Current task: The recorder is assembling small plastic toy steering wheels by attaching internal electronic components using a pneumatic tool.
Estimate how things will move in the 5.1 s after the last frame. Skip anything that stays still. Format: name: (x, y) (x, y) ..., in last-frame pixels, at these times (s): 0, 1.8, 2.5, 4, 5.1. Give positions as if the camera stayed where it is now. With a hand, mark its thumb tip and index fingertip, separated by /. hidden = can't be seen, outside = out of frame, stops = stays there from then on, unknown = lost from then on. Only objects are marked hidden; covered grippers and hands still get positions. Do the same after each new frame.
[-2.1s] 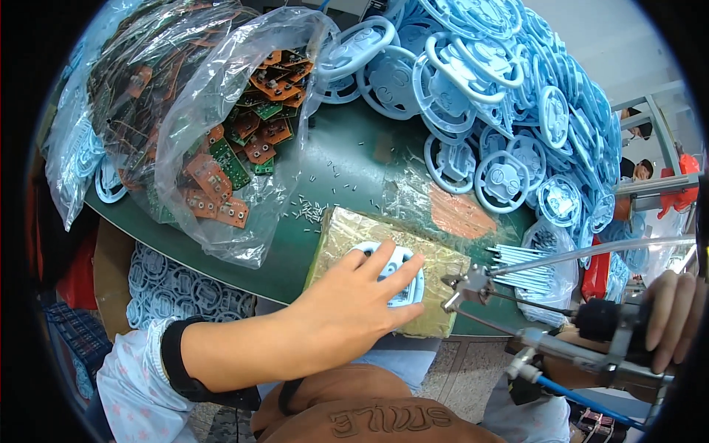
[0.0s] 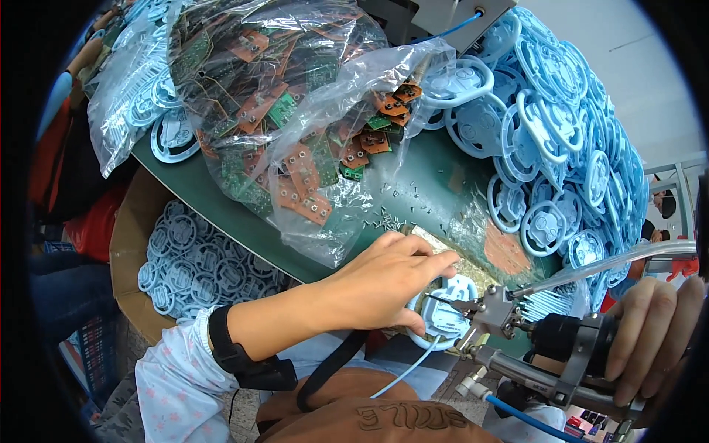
pneumatic screwdriver: (576, 343) hidden (659, 220) stops
orange circuit board: hidden hidden (413, 314) (409, 309) (434, 316)
left hand: (414, 328)/(458, 255) (334, 177)/(332, 166) (393, 327)/(423, 312) (402, 313)/(414, 306) (417, 324)/(439, 315)

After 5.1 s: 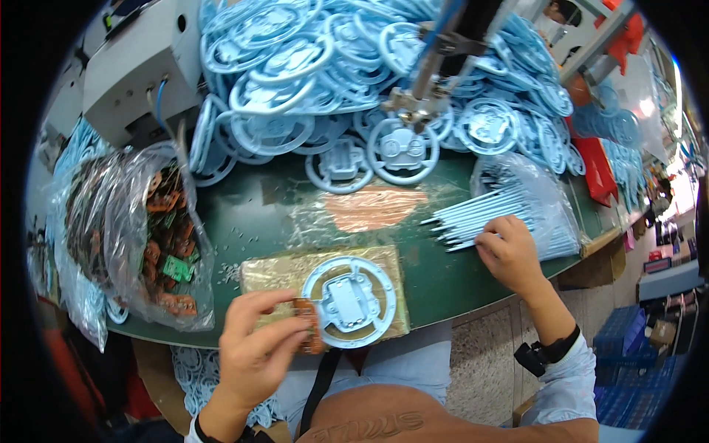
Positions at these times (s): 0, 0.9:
orange circuit board: (307, 326) (340, 344)
thin blue plastic rod: (474, 243) (424, 294)
left hand: (300, 339)/(304, 324) (332, 352)/(339, 342)
right hand: (481, 247)/(482, 243) (414, 307)/(404, 297)

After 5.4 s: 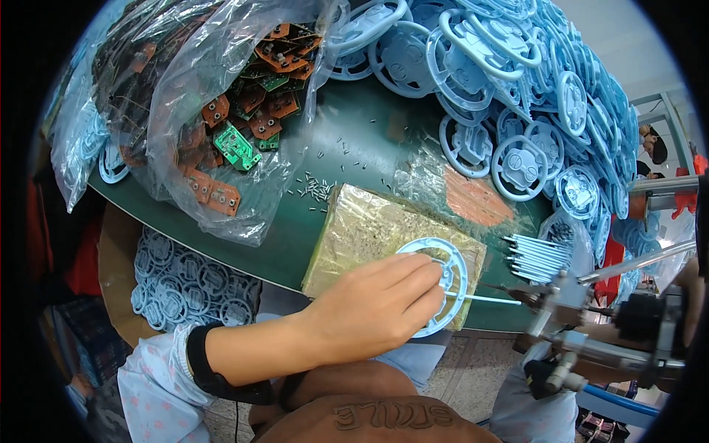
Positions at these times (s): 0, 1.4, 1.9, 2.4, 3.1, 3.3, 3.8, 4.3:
pneumatic screwdriver: hidden hidden (577, 364) (645, 345) hidden (696, 243) (699, 192) hidden
orange circuit board: hidden (428, 275) (428, 271) (431, 272) (435, 277) (444, 278) (444, 278) hidden
blue steering wheel base half: (427, 287) (430, 275) (429, 272) (429, 273) (436, 278) (445, 279) stops
blue steering wheel cover half: (479, 49) (479, 49) (479, 49) (479, 49) (479, 49) (479, 49) (470, 70) (466, 246)
left hand: (424, 325)/(433, 288) (400, 329)/(425, 278) (403, 327)/(425, 278) (404, 329)/(427, 278) (417, 291)/(430, 249) (453, 103)/(465, 76) (419, 52)/(436, 34) (411, 244)/(440, 221)

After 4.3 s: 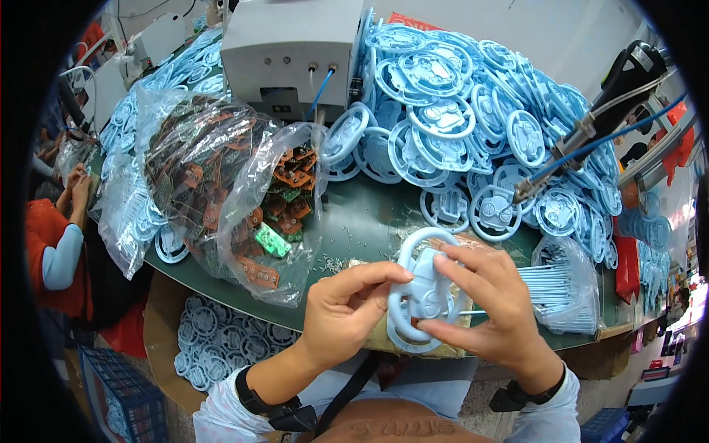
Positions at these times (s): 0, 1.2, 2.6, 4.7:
pneumatic screwdriver: (604, 113) (604, 113) (604, 113) (520, 372)
blue steering wheel base half: (417, 332) (440, 336) hidden (428, 317)
thin blue plastic rod: (471, 312) (511, 318) hidden hidden
blue steering wheel cover half: (424, 285) (440, 319) hidden (428, 313)
left hand: (388, 290)/(402, 272) (411, 328)/(409, 288) (429, 325)/(453, 279) (410, 339)/(441, 288)
right hand: (437, 319)/(444, 265) (447, 340)/(458, 308) (440, 327)/(441, 307) (632, 412)/(662, 354)

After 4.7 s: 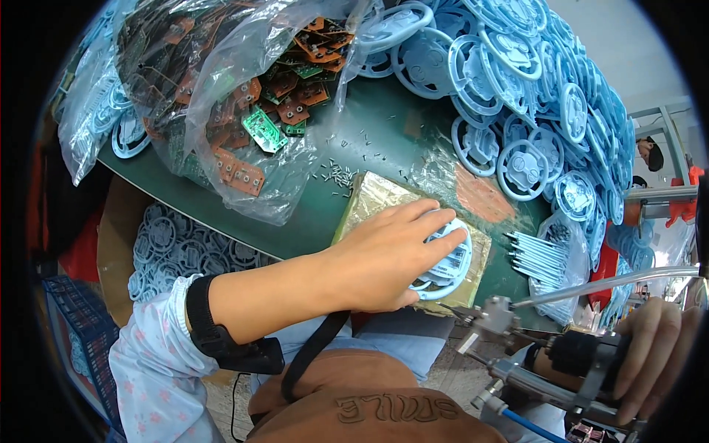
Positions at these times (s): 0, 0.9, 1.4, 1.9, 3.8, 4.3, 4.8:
pneumatic screwdriver: (593, 357) (581, 321) (573, 301) (606, 283) (585, 260) (548, 220) (623, 270)
blue steering wheel base half: (436, 264) (437, 262) (436, 259) (406, 251) (413, 262) (408, 263) (298, 318)
thin blue plastic rod: hidden hidden hidden hidden (377, 335) (372, 335) (237, 299)
blue steering wheel cover half: (436, 258) (436, 257) (436, 255) (406, 248) (413, 262) (408, 263) (298, 318)
left hand: (410, 286)/(462, 233) (412, 289)/(464, 231) (410, 287)/(463, 229) (397, 292)/(441, 275) (392, 288)/(414, 212) (387, 282)/(410, 206) (205, 295)/(206, 274)

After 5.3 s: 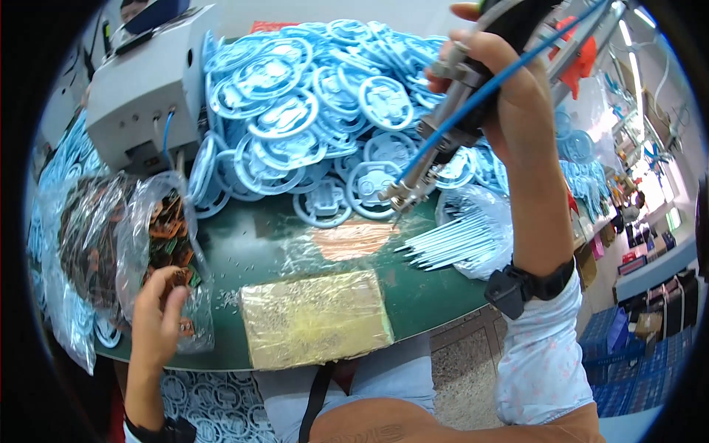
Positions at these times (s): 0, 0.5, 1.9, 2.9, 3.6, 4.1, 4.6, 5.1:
pneumatic screwdriver: (479, 83) (435, 86) stops
orange circuit board: (177, 279) (287, 352) (279, 342) (335, 362) (329, 343) (315, 339) (324, 344) (326, 340)
thin blue plastic rod: hidden hidden hidden (379, 327) (393, 314) stops
left hand: (183, 296)/(185, 283) (290, 359)/(291, 347) (275, 348)/(276, 338) (326, 367)/(327, 357) (323, 353)/(326, 337) (308, 356)/(317, 337) (316, 359)/(323, 341) (322, 365)/(328, 349)
right hand: (476, 33)/(453, 14) (503, 54)/(496, 44) (325, 295)/(308, 276) (388, 331)/(381, 323) stops

